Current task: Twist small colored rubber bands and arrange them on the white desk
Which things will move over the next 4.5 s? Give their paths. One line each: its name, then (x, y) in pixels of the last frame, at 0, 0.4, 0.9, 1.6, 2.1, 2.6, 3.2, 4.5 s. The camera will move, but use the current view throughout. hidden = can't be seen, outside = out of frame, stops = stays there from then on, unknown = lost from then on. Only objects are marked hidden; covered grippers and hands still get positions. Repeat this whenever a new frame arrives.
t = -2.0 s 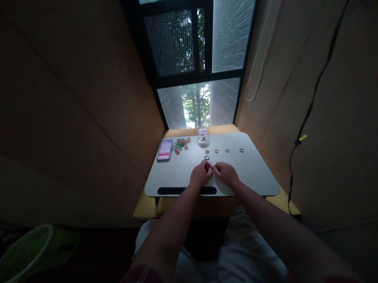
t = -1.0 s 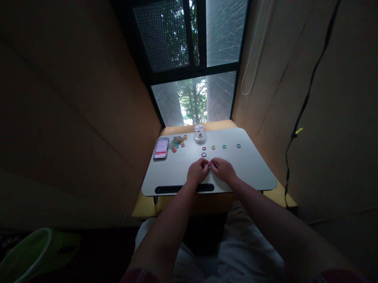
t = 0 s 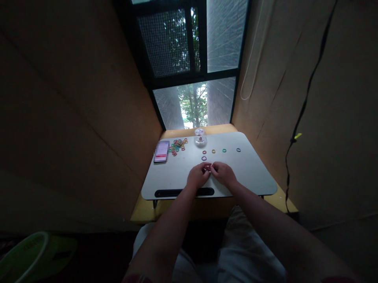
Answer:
purple rubber band: (204, 158) (204, 158) (204, 158) (203, 163) (202, 166) (208, 168) (207, 167) (210, 168)

